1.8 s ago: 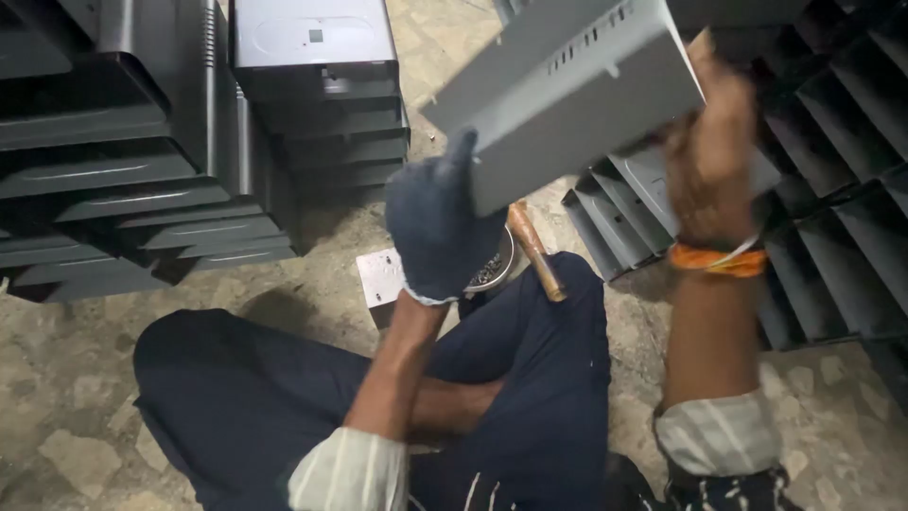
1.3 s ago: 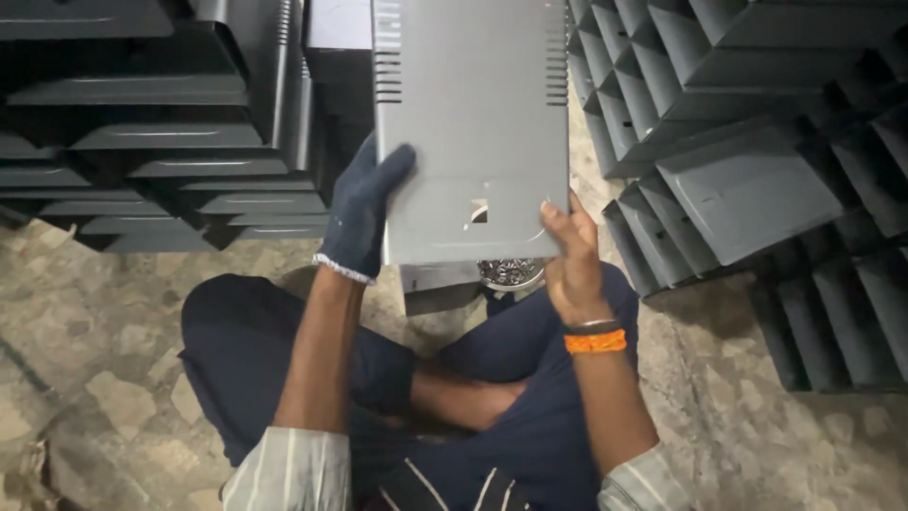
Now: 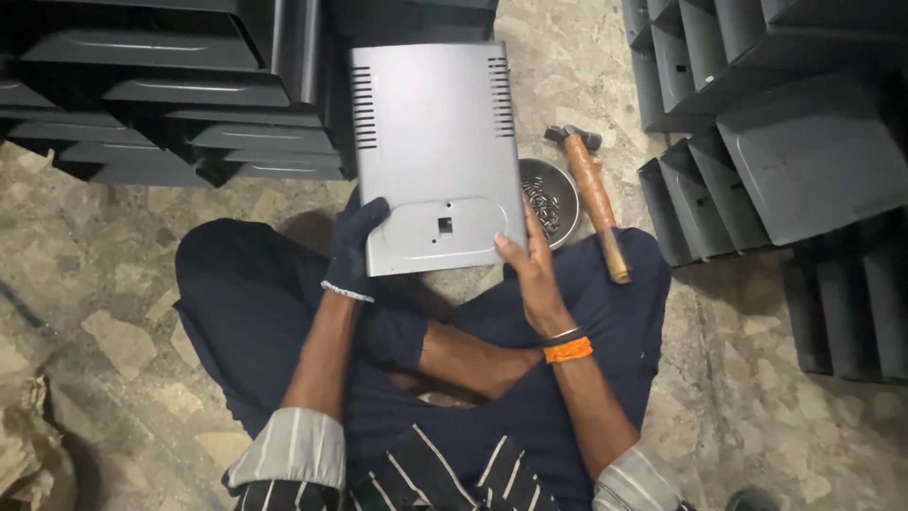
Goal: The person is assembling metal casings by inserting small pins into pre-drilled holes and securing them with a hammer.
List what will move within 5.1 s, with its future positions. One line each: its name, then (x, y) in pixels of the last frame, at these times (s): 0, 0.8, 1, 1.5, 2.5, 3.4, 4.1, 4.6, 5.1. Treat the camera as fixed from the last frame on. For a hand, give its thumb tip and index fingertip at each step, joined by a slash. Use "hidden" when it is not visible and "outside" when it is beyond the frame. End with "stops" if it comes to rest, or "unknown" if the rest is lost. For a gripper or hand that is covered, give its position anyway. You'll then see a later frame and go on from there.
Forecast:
wooden-handled hammer: (592, 196) (592, 196) (592, 196) (592, 196) (592, 196) (609, 189) (508, 292) (501, 274) (497, 273)
right hand: (499, 239)/(515, 193) (499, 239)/(516, 195) (500, 239)/(516, 198) (506, 228)/(516, 193) (509, 229)/(514, 197) (583, 210)/(597, 199) (494, 320)/(513, 297) (489, 307)/(502, 286) (493, 298)/(519, 291)

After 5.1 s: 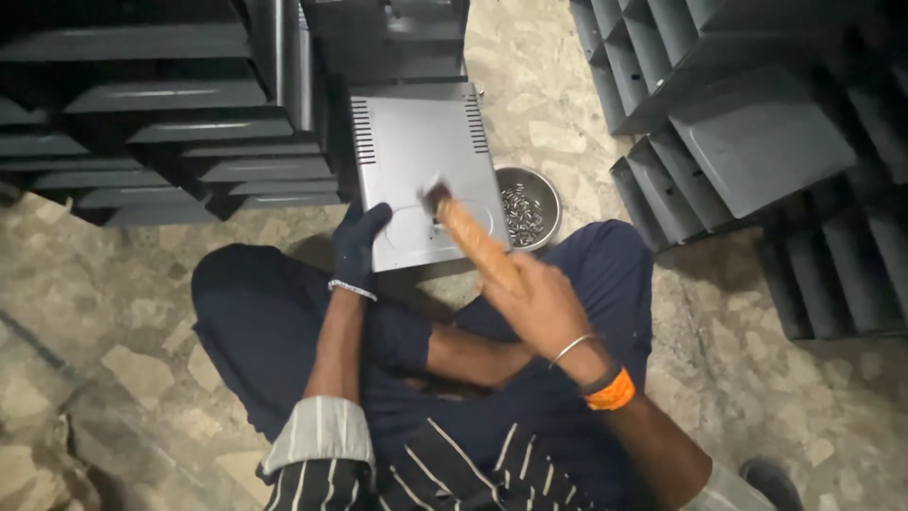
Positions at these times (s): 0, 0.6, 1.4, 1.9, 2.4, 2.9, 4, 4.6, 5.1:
grey vented metal casing: (427, 175) (424, 177) (427, 174) (440, 178) (441, 175) (508, 3) outside outside outside
wooden-handled hammer: (485, 255) (502, 219) (537, 216) (590, 148) (608, 176) stops
left hand: (385, 208)/(381, 185) (387, 212)/(381, 188) (388, 214)/(381, 187) (389, 216)/(385, 190) (384, 213)/(390, 193) (394, 98)/(431, 97) (342, 15)/outside (370, 103)/(351, 81) (398, 221)/(405, 222)
right hand: (484, 279)/(507, 271) (498, 249)/(521, 249) (501, 254)/(513, 251) (556, 168)/(572, 154) (516, 209)/(514, 199) (639, 106)/(614, 99) outside (494, 167)/(495, 160) (497, 222)/(498, 213)

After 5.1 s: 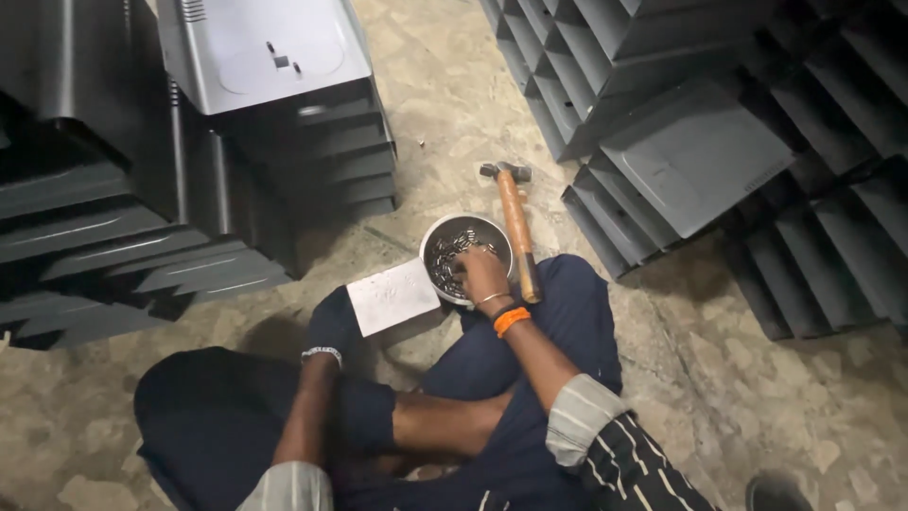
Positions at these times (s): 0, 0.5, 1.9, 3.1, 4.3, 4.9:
left hand: (357, 294)/(366, 293) (368, 300)/(365, 291) (372, 308)/(363, 292) (373, 307)/(366, 289) (374, 305)/(367, 289) (138, 283)/(156, 287)
right hand: (459, 276)/(458, 267) (456, 265)/(457, 261) (399, 312)/(388, 311) (399, 292)/(383, 292) (386, 284)/(379, 247) (467, 266)/(471, 249)

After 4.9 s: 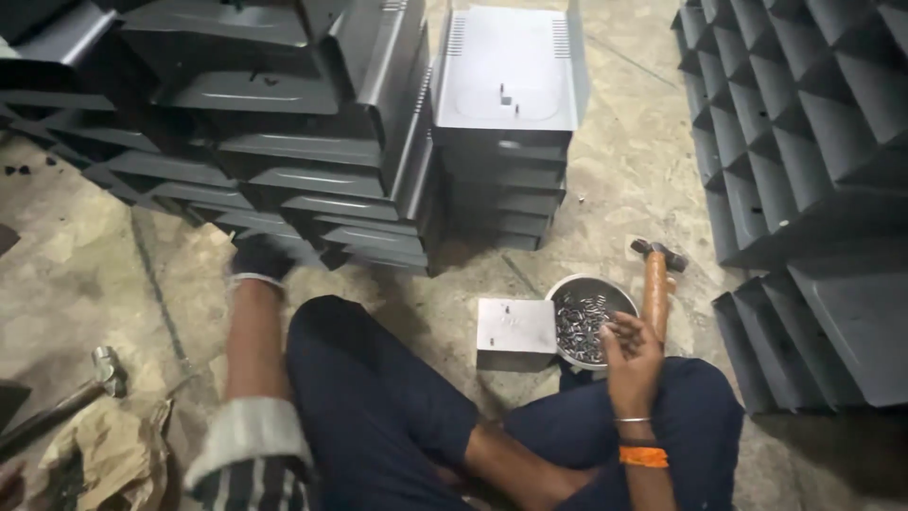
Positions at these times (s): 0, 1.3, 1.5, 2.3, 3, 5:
grey vented metal casing: (858, 326) outside (869, 297) (591, 267) (516, 272) hidden
left hand: (323, 233)/(332, 241) (507, 256)/(503, 233) (510, 267)/(511, 245) (505, 272)/(519, 279) (468, 308)/(473, 286) unknown
right hand: (606, 330)/(616, 316) (790, 296)/(825, 288) (797, 323)/(818, 302) (698, 375)/(662, 348) (572, 348)/(580, 303) outside

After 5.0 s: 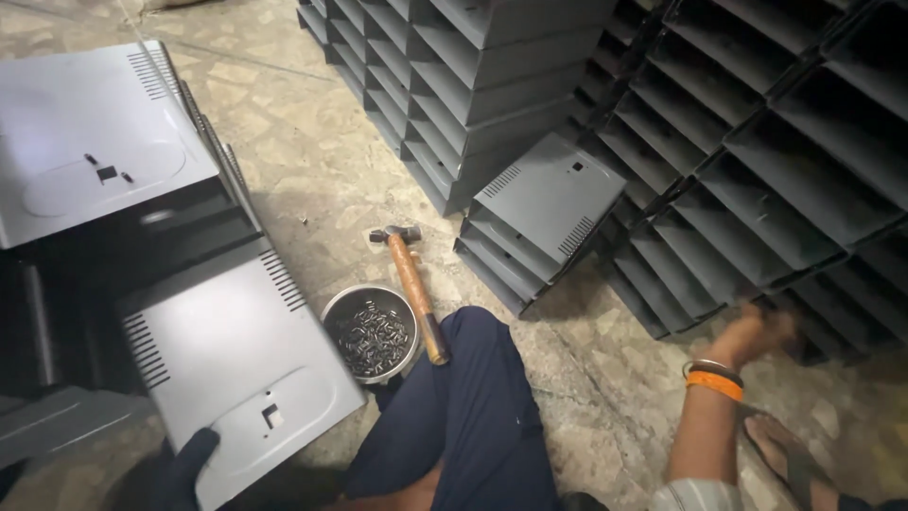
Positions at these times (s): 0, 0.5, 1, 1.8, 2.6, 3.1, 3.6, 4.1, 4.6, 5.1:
wooden-handled hammer: (414, 288) (414, 288) (408, 284) (320, 346) (320, 346) (320, 346) (320, 346) (349, 327) outside outside
right hand: (747, 302)/(758, 295) (687, 245)/(751, 233) (405, 319)/(418, 289) outside (317, 387)/(321, 353) (318, 383)/(323, 351) (360, 323)/(366, 298) (390, 300)/(389, 271) outside/(333, 502) (310, 506)/(326, 482)

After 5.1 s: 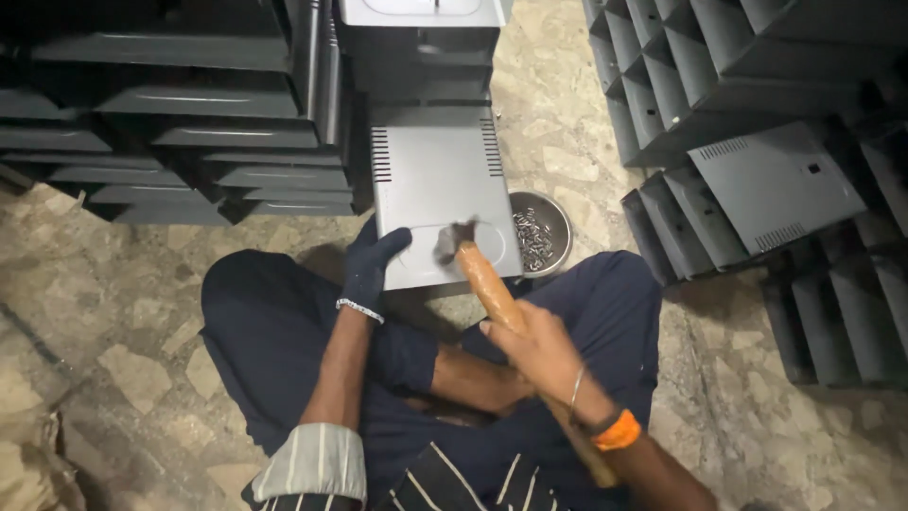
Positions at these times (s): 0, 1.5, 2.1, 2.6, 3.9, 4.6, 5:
grey vented metal casing: (444, 197) (448, 196) (456, 206) outside hidden hidden hidden
wooden-handled hammer: (505, 312) (521, 279) (588, 194) (584, 210) stops
left hand: (405, 235)/(397, 210) (415, 238)/(406, 210) (401, 245)/(406, 223) (463, 15)/outside (413, 241)/(415, 226) (408, 250)/(403, 239) (419, 251)/(412, 240)
right hand: (493, 316)/(505, 308) (519, 285)/(522, 284) (580, 197)/(592, 187) (635, 41)/(600, 27) (511, 264)/(520, 236) (530, 224)/(528, 220) (518, 218)/(518, 211)

